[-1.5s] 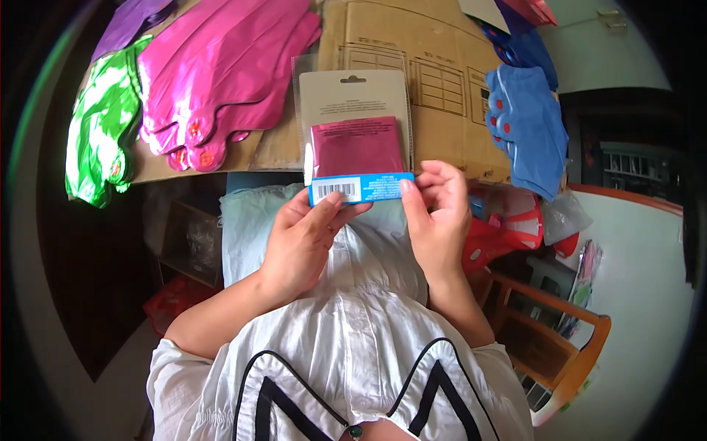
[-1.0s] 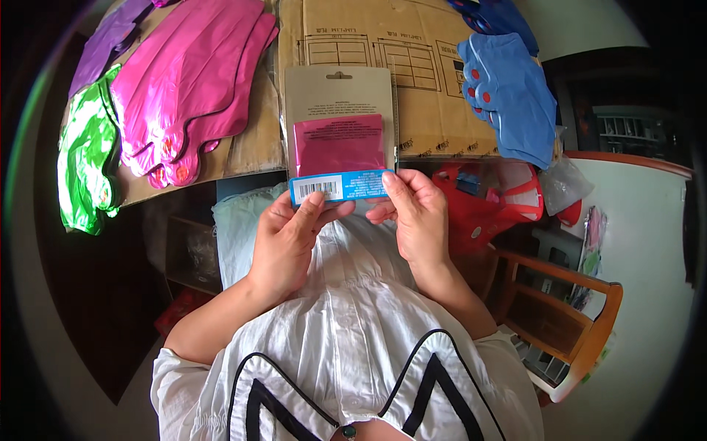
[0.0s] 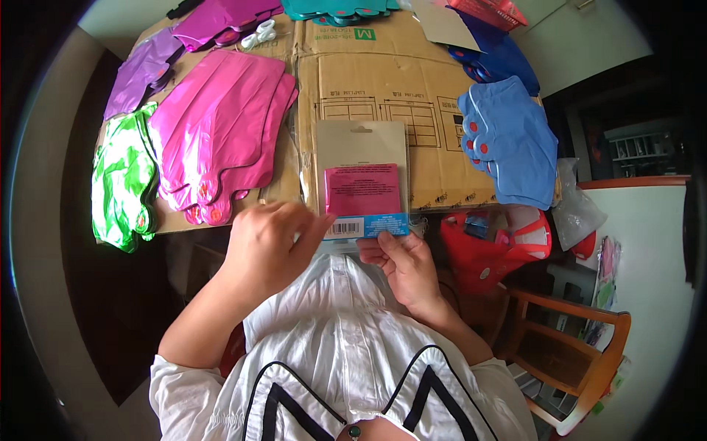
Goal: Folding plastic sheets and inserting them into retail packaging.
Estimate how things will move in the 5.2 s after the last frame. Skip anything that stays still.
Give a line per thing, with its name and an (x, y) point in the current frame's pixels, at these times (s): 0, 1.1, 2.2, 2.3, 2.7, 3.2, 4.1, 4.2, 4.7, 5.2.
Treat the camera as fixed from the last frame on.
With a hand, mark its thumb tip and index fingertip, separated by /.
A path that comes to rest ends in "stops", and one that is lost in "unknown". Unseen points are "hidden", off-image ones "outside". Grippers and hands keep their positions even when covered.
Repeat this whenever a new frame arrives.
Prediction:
left hand: (329, 226)/(308, 226) (371, 189)/(363, 128) (369, 179)/(362, 134) (367, 177)/(361, 137) (330, 120)/(329, 120) (340, 119)/(336, 124) (344, 112)/(346, 124) (344, 119)/(346, 127) (345, 126)/(348, 125) (350, 125)/(353, 118)
right hand: (386, 234)/(372, 231) (391, 225)/(382, 220) (389, 230)/(381, 232) (384, 233)/(376, 233) (380, 235)/(372, 231) (388, 232)/(381, 230) (387, 233)/(377, 232) (387, 234)/(379, 231) (388, 230)/(379, 232) (389, 226)/(381, 237)

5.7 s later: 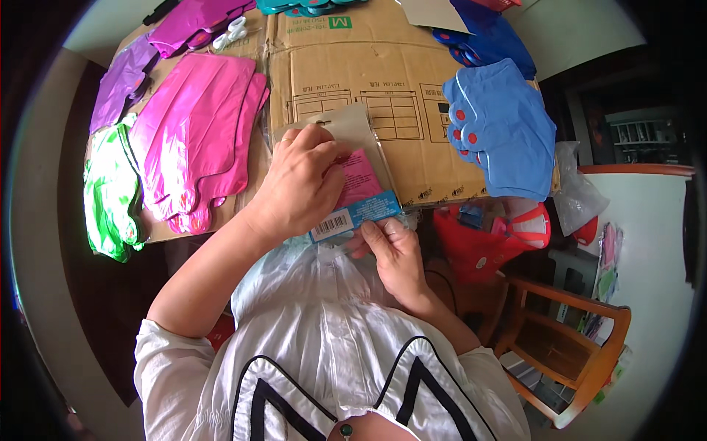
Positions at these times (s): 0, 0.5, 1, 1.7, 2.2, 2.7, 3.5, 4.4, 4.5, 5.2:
clear retail packet with backing card and folded pink sheet: (340, 171) (338, 171) (339, 142) (339, 148) (339, 148) (335, 153) (337, 157) (329, 150) stops
left hand: (335, 167)/(344, 149) (334, 179)/(350, 152) (353, 201)/(372, 179) (355, 201)/(371, 181) (353, 199)/(370, 182) (352, 200)/(368, 179) (347, 213)/(347, 198) (287, 202)/(296, 187) (283, 202)/(303, 175) (333, 266)/(366, 252)
right hand: (365, 223)/(357, 234) (380, 220)/(370, 225) (386, 205)/(376, 219) (410, 206)/(410, 201) (394, 245)/(398, 242) (404, 233)/(401, 224) (400, 202)/(400, 179) (377, 186)/(395, 183) (379, 184)/(399, 177) (370, 270)/(360, 256)

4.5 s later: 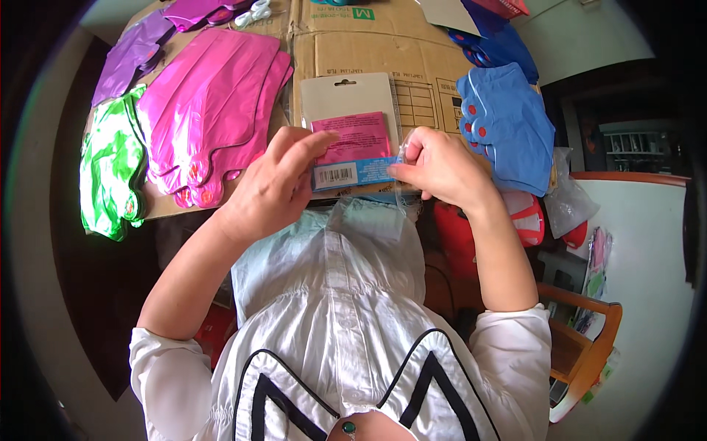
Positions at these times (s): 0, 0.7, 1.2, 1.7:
clear retail packet with backing card and folded pink sheet: (350, 131) (352, 135) (352, 135) (323, 183)
left hand: (302, 178)/(327, 151) (349, 245)/(390, 228) (263, 235)/(272, 205) (321, 202)/(333, 209)
right hand: (396, 168)/(414, 163) (384, 251)/(375, 237) (413, 236)/(404, 216) (348, 206)/(374, 175)

